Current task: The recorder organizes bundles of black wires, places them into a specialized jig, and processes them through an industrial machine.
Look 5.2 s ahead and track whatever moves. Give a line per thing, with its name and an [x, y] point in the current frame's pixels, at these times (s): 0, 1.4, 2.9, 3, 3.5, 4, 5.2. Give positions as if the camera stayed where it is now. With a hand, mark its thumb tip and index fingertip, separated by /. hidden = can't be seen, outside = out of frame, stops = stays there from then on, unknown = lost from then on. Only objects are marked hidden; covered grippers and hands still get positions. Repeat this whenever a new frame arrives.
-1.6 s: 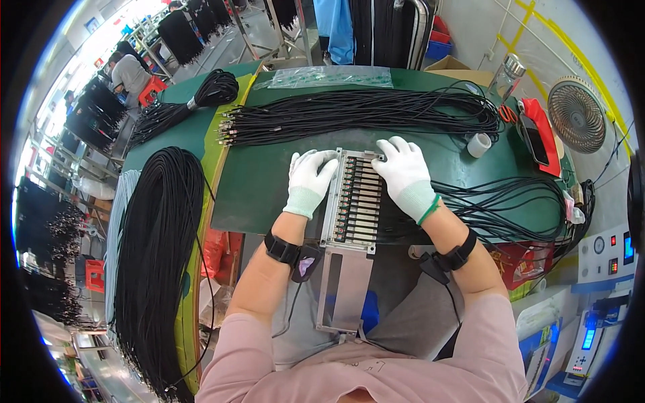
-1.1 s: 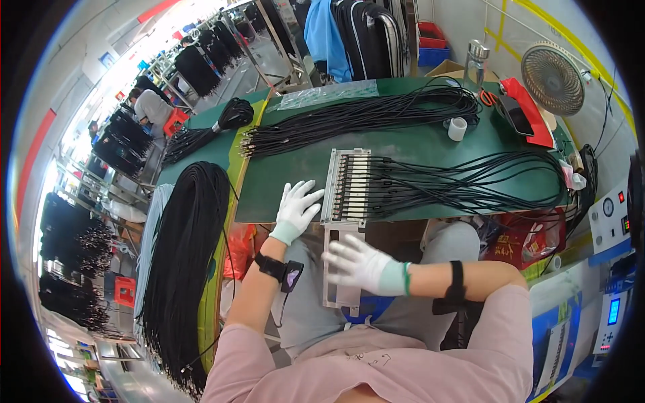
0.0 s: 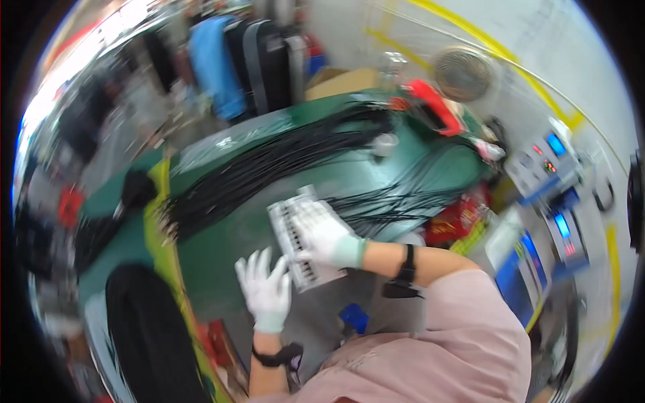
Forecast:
metal cable jig with hinged lid: [305, 238] [331, 244] [314, 239] [337, 250] hidden [542, 274] [534, 278]
metal cable jig with hinged lid: hidden [518, 276] [354, 255] [358, 257] [322, 223] [310, 218] [301, 216]
small bunch of black cables: [408, 199] [433, 190] [380, 203] [395, 221] [541, 257] [501, 307] [486, 314]
small bunch of black cables: hidden [477, 306] [394, 277] [401, 280] [378, 268] [383, 270] [391, 274]
left hand: [284, 277]/[281, 259] [354, 283]/[361, 275] [340, 279]/[335, 271] [343, 281]/[336, 274] [298, 235]/[299, 226] [283, 231]/[285, 222] [275, 229]/[276, 221]
right hand: [296, 257]/[295, 216] [537, 287]/[530, 296] [318, 218]/[325, 197] [358, 222]/[360, 200] unknown

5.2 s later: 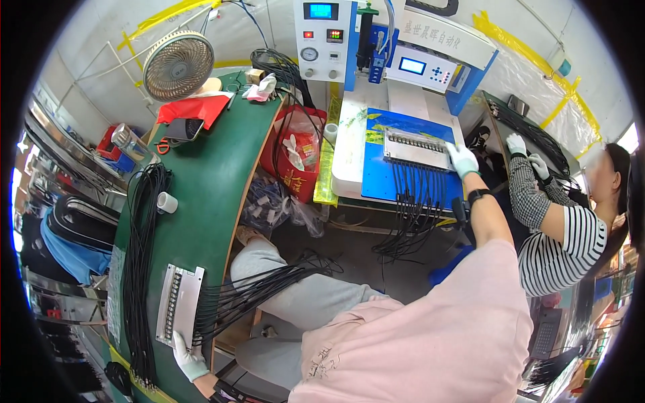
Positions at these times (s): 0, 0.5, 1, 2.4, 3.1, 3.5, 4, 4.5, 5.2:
metal cable jig with hinged lid: [416, 149] [410, 130] stops
metal cable jig with hinged lid: [179, 305] [181, 304] [185, 304] [195, 322] [196, 337] stops
small bunch of black cables: [415, 207] [416, 168] stops
small bunch of black cables: [264, 287] [265, 286] [263, 285] [245, 302] [202, 315] [226, 323] [241, 337] [186, 344] hidden
left hand: [172, 334]/[174, 323] [172, 331]/[173, 322] [196, 337]/[179, 331] outside [217, 351]/[184, 342] [218, 349]/[185, 339] [247, 351]/[215, 319] [145, 374]/[156, 371] [173, 372]/[152, 365]
right hand: [447, 149]/[456, 151] [458, 202]/[466, 184] [333, 152]/[330, 150] [255, 273]/[254, 272] [215, 320]/[215, 319] [242, 322]/[246, 326] [257, 330]/[260, 325] [249, 237]/[234, 233] [173, 245]/[147, 228]

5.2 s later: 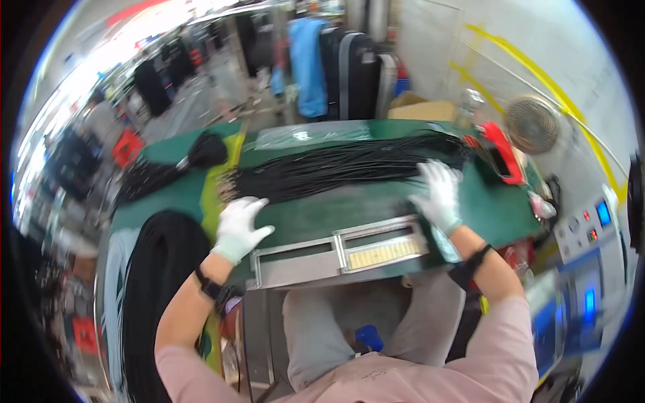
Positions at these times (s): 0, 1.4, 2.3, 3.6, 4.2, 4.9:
thick bundle of black cables: [343, 165] [355, 175] [354, 193] [375, 195] [375, 195] [344, 195]
small roll of clear wrapping film: [450, 178] [450, 178] [450, 178] [480, 244] [477, 234] [431, 189]
left hand: [268, 231]/[263, 201] [287, 172]/[294, 142] [434, 206]/[426, 172] [449, 240]/[445, 235] [436, 249]/[434, 245] [424, 201]/[426, 203]
right hand: [415, 197]/[425, 165] [472, 218]/[483, 196] [468, 196]/[456, 200] [488, 235]/[463, 233] [472, 247]/[467, 227] [428, 184]/[432, 185]

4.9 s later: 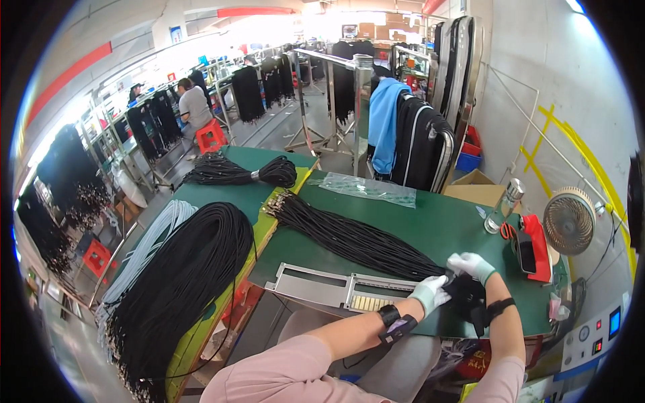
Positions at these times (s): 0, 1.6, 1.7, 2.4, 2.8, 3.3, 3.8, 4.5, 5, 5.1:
thick bundle of black cables: [373, 247] [382, 252] [382, 252] [385, 246] [387, 246] [385, 250] [384, 249] [396, 258] [402, 260] [404, 257]
small roll of clear wrapping film: [453, 266] [458, 286] [458, 287] [453, 294] [451, 294] [461, 290] [455, 289] [461, 263] [460, 270] [454, 275]
left hand: [443, 275]/[445, 277] [444, 289]/[448, 290] [444, 290]/[448, 291] [459, 261]/[461, 262] [459, 260]/[460, 260] [453, 275]/[454, 278] [449, 278]/[453, 280] [439, 287]/[441, 286] [439, 293]/[445, 289] [439, 296]/[446, 289]
right hand: [451, 260]/[457, 263] [464, 273]/[459, 277] [459, 277]/[457, 280] [465, 321]/[461, 310] [449, 298]/[447, 297] [479, 285]/[475, 297] [456, 299]/[467, 284] [452, 274]/[458, 263] [465, 267]/[462, 261] [453, 275]/[453, 271]

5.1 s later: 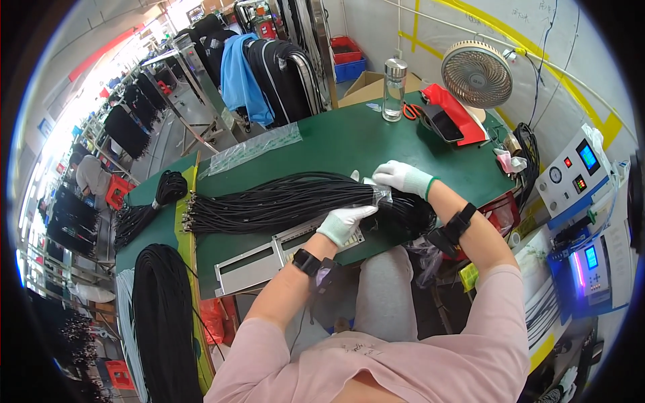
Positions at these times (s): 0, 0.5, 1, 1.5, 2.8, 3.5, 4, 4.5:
thick bundle of black cables: [310, 194] [311, 196] [306, 195] [308, 197] [305, 187] [302, 185] [293, 188] [285, 234]
small roll of clear wrapping film: [374, 181] [373, 209] [379, 173] [369, 175] [386, 208] [415, 183] [433, 167] [433, 167]
left hand: [370, 211]/[374, 199] [359, 187]/[380, 194] [356, 182]/[377, 189] [371, 212]/[379, 201] [386, 189]/[394, 189] [328, 224]/[334, 213] [306, 248]/[315, 239] [221, 224]/[250, 198]
right hand: [373, 183]/[372, 178] [378, 214]/[372, 193] [392, 165]/[389, 152] [370, 169]/[369, 165] [361, 183]/[370, 167] [423, 164]/[425, 140] [367, 199]/[374, 181] [366, 274]/[363, 248]

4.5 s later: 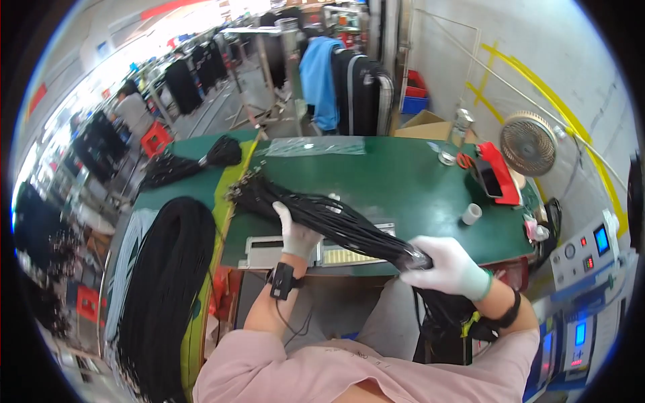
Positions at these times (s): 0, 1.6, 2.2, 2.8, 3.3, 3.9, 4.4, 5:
metal cable jig with hinged lid: [319, 250] [319, 250] [322, 251] [311, 249] [314, 250] [315, 249] [301, 254] [301, 254]
thick bundle of black cables: [348, 227] [179, 179] [185, 183] stops
single black cable: hidden [243, 285] [243, 285] [243, 285] [243, 285] [237, 264] [212, 294] [221, 296]
left hand: [274, 201]/[309, 187] [188, 190]/[185, 184] [280, 249]/[280, 238] [280, 289]/[279, 269] [228, 297]/[223, 287] [243, 263]/[242, 260] [201, 273]/[210, 271] [206, 327]/[225, 318]
right hand: [407, 280]/[410, 258] [239, 200]/[232, 178] [327, 264]/[323, 233] [346, 227]/[343, 209] [351, 220]/[351, 206] [352, 219]/[351, 208] [327, 230]/[326, 213] [211, 295]/[206, 299]

